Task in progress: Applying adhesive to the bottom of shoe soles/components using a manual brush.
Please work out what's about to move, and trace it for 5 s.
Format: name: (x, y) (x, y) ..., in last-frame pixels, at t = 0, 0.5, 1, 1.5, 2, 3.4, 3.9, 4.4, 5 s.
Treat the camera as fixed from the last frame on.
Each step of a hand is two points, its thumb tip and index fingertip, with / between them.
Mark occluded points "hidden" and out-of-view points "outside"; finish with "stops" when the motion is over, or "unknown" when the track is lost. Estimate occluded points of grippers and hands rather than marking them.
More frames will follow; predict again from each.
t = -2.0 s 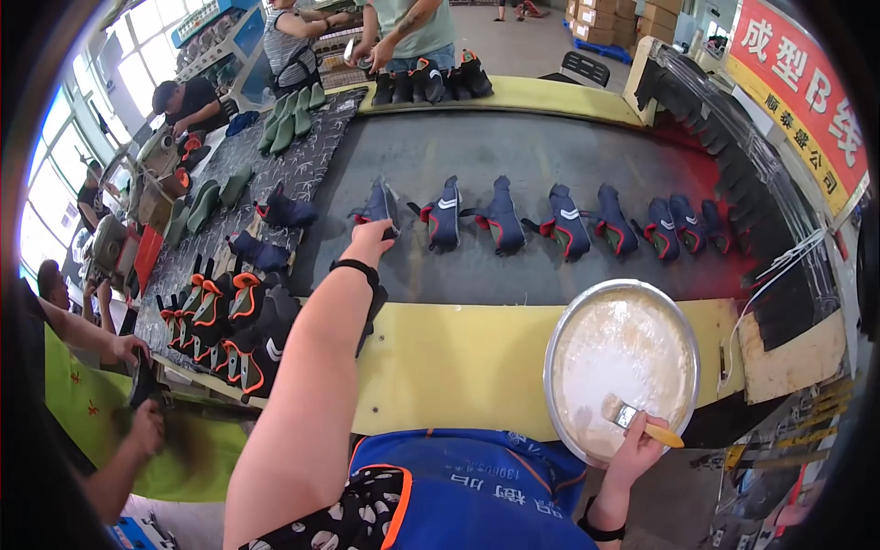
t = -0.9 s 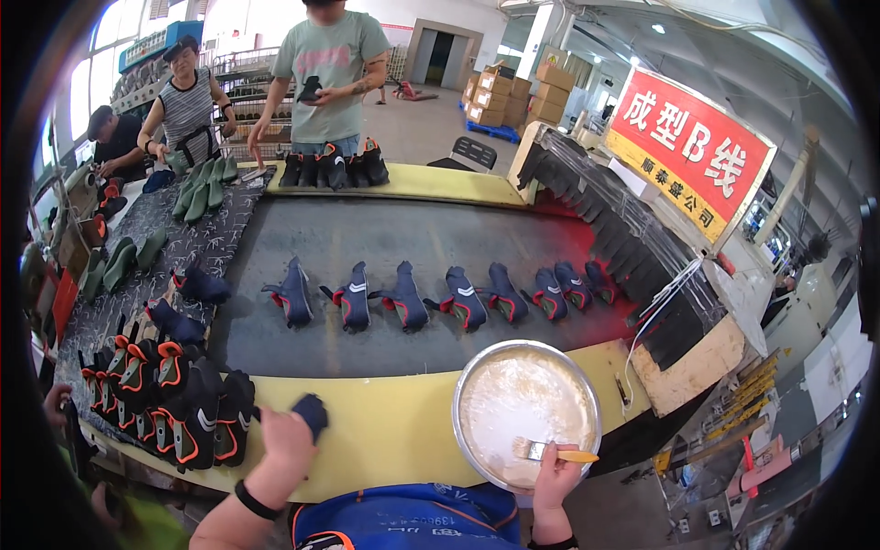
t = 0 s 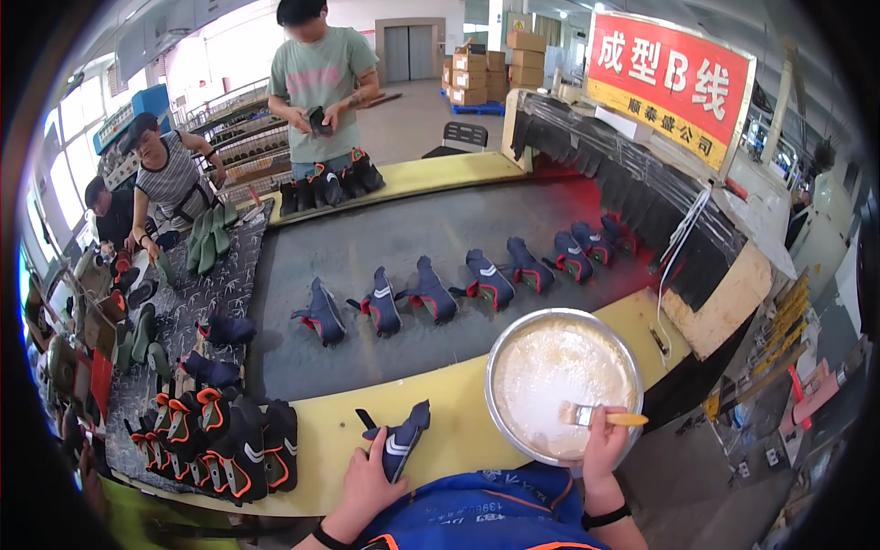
yellow-handled brush: (600, 417) (594, 399) (594, 392) (575, 405) (590, 407) (575, 410) (551, 430) (590, 420) (584, 426)
navy shoe upper with white chevrons: (400, 441) (416, 432) (483, 436) (502, 442) (498, 447) (496, 434) (486, 427) (366, 397) (336, 404)
left hand: (406, 481)/(379, 429) (402, 450)/(405, 424) (458, 442)/(469, 421) (480, 443)/(491, 429) (473, 452)/(486, 434) (474, 458)/(478, 412) (465, 449)/(471, 411) (367, 415)/(349, 386) (339, 432)/(328, 434)
right hand: (598, 410)/(598, 414) (585, 398)/(592, 397) (578, 393)/(587, 389) (560, 412)/(566, 407) (570, 400)/(578, 403) (564, 402)/(571, 412) (538, 420)/(548, 430) (585, 411)/(592, 418) (582, 417)/(585, 425)

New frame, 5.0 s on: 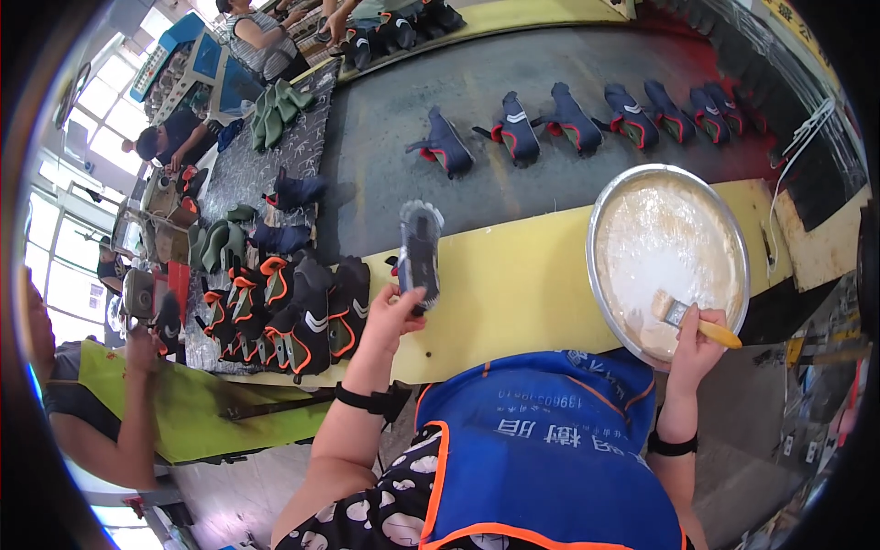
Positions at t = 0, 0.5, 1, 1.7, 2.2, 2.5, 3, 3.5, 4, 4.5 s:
yellow-handled brush: (693, 320) (693, 323) (700, 319) (697, 319) (697, 323) (693, 325) (687, 332) (676, 329) stops
navy shoe upper with white chevrons: (418, 256) (380, 164) (400, 159) stops
navy shoe upper with red trim: (280, 238) (280, 238) (280, 238) (280, 238) (280, 238) (280, 238) (280, 238) (307, 214) (338, 185) (468, 277)
navy shoe upper with red trim: (296, 191) (296, 191) (296, 191) (296, 191) (296, 191) (296, 191) (299, 203) (304, 199) (333, 167) (440, 249)
black shoe upper with orange trim: (311, 315) (311, 315) (311, 315) (303, 312) (371, 296) stops
left hand: (420, 290)/(407, 292) (394, 173)/(380, 183) (398, 270)/(369, 240) (318, 312)/(275, 318) (383, 307)/(339, 293) (307, 220)/(296, 224) (269, 232)/(265, 221) (288, 206)/(276, 203) (316, 180)/(311, 187) (408, 268)/(409, 268)
right hand: (693, 309)/(694, 320) (694, 313)/(695, 323) (704, 307)/(701, 321) (701, 306)/(698, 319) (700, 310)/(697, 323) (695, 311)/(695, 326) (689, 322)/(691, 333) (677, 320)/(681, 330) (673, 314)/(677, 328) (678, 313)/(681, 324)

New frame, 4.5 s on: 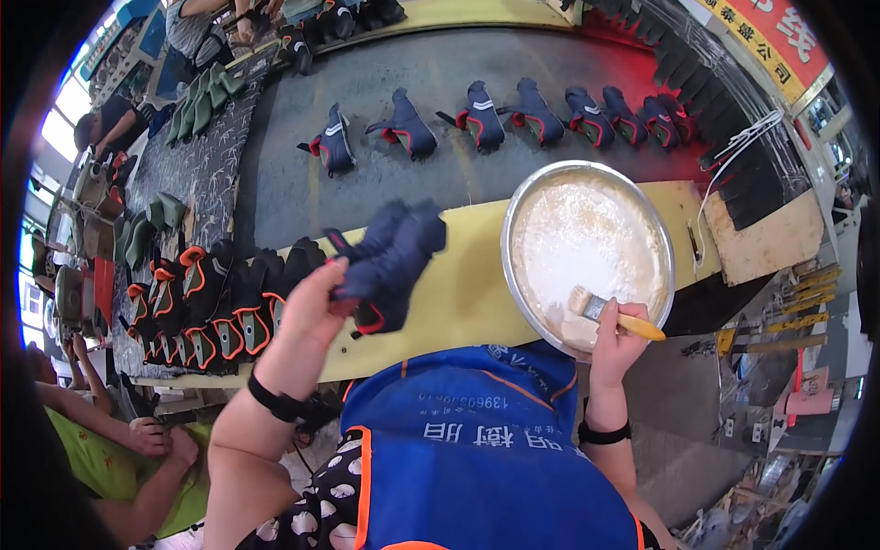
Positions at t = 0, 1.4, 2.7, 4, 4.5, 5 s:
yellow-handled brush: (613, 315) (597, 314) (591, 309) (589, 307) (594, 310) (609, 303)
navy shoe upper with red trim: (401, 268) (440, 310) stops
navy shoe upper with red trim: (371, 239) (348, 261) stops
left hand: (339, 259)/(340, 259) (331, 303)/(334, 312) (308, 310)/(312, 309) (277, 302)/(280, 295) (147, 324)/(151, 312) (350, 347)/(339, 343)
right hand: (610, 303)/(614, 314) (592, 299)/(595, 312) (583, 297)/(589, 308) (582, 296)/(587, 308) (589, 296)/(592, 307) (604, 290)/(607, 297)

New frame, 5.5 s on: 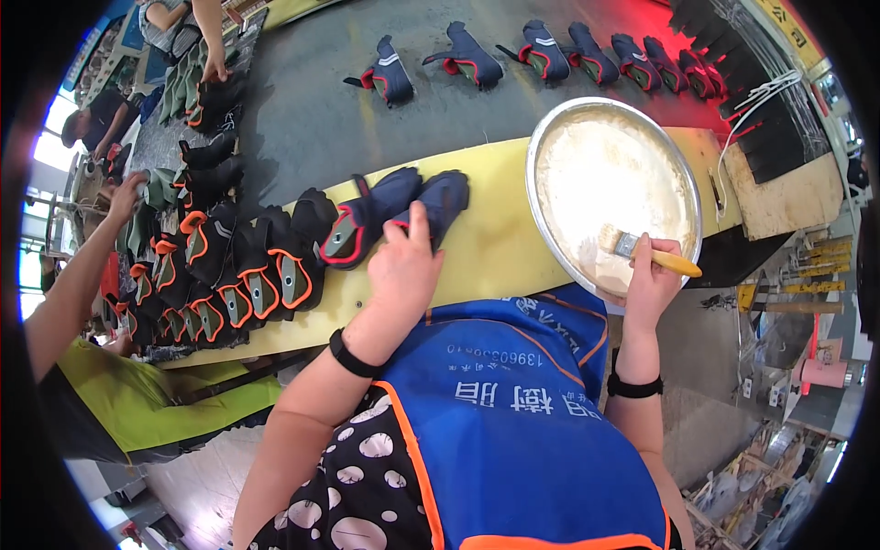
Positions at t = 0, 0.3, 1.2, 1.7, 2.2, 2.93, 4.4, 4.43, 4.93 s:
yellow-handled brush: (646, 253) (649, 247) (657, 218) (640, 259) (652, 241) (620, 271) (652, 267) stops
navy shoe upper with red trim: (432, 210) (400, 237) (499, 239) (546, 258) (540, 263) (532, 231) (363, 109) (360, 108) (354, 84)
left hand: (437, 257)/(411, 203) (404, 255)/(374, 219) (455, 255)/(451, 196) (526, 255)/(536, 225) (508, 264)/(521, 229) (504, 258)/(500, 202) (354, 99)/(370, 111) (355, 96)/(367, 108) (365, 110)/(350, 87)
right hand: (643, 237)/(645, 245) (646, 233)/(648, 237) (644, 211)/(653, 211) (625, 257)/(637, 248) (631, 229)/(642, 235) (609, 249)/(616, 270) (647, 255)/(647, 265) stops

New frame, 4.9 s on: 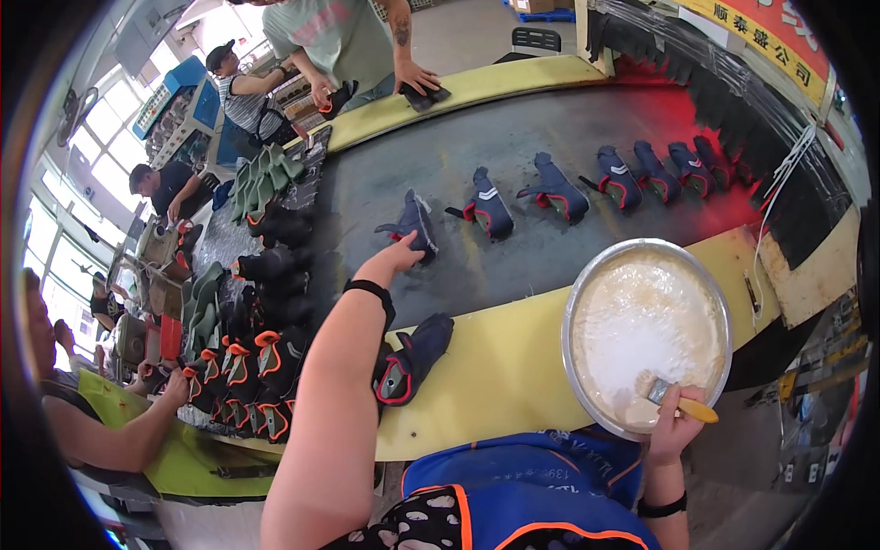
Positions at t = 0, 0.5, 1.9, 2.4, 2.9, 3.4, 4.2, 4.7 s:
yellow-handled brush: (674, 397) (681, 393) (634, 428) (651, 402) (666, 391) (633, 421) (685, 395) (675, 392)
navy shoe upper with red trim: (415, 227) (445, 228) stops
navy shoe upper with red trim: (414, 357) (436, 361) (558, 409) (548, 417) (547, 403) (548, 384) (470, 335) (428, 332)
left hand: (426, 254)/(412, 228) (439, 397)/(416, 353) (547, 419)/(561, 386) (530, 423)/(551, 397) (531, 432)/(542, 376) (538, 419)/(539, 359) (465, 366)/(450, 323) (431, 374)/(401, 357)
right hand: (674, 390)/(673, 400) (684, 384)/(683, 389) (622, 430)/(629, 425) (630, 404)/(641, 400) (649, 378)/(654, 390) (628, 403)/(634, 417) (677, 380)/(679, 388) (677, 384)/(676, 393)

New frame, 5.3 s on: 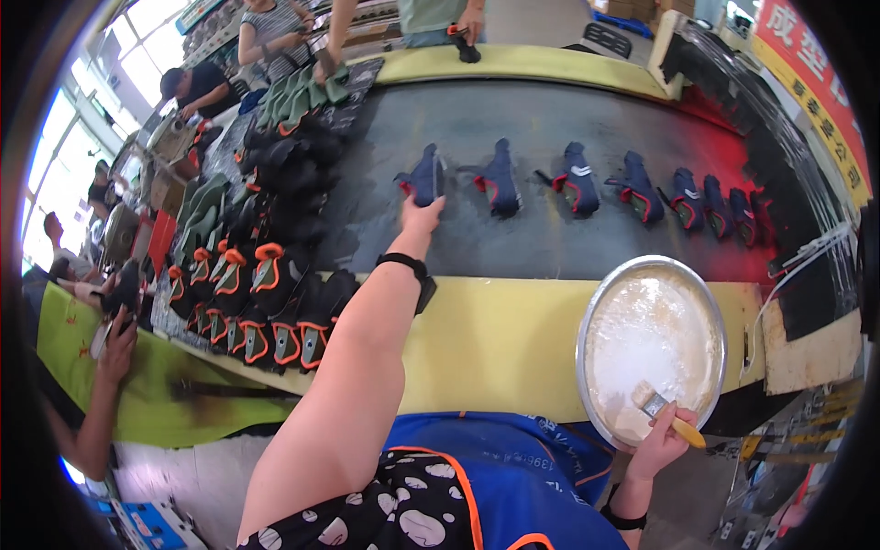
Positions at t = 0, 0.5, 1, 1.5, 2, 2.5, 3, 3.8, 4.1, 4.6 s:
yellow-handled brush: (665, 414) (672, 411) (688, 411) (660, 378) (683, 394) (671, 397) (665, 409) (647, 407) (666, 397) (706, 407)
black shoe upper with orange trim: (327, 313) (372, 302) (441, 330) (418, 318) (533, 377) (539, 391) (536, 385) (545, 368) (547, 383) (538, 378)
left hand: (447, 198)/(418, 194) (382, 325)/(348, 292) (424, 361)/(408, 332) (425, 354)/(412, 300) (532, 388)/(547, 365) (543, 402)/(557, 377) (533, 405)/(553, 371) (538, 401)/(558, 346) (534, 421)/(563, 364) (538, 387)/(553, 367)
right hand: (673, 407)/(668, 415) (679, 404)/(674, 411) (702, 408)/(700, 402) (659, 373)/(665, 376) (669, 389)/(680, 385) (654, 395)/(664, 391) (662, 392)/(661, 404) (647, 392)/(648, 409) (659, 380)/(667, 394) (687, 394)/(700, 391)

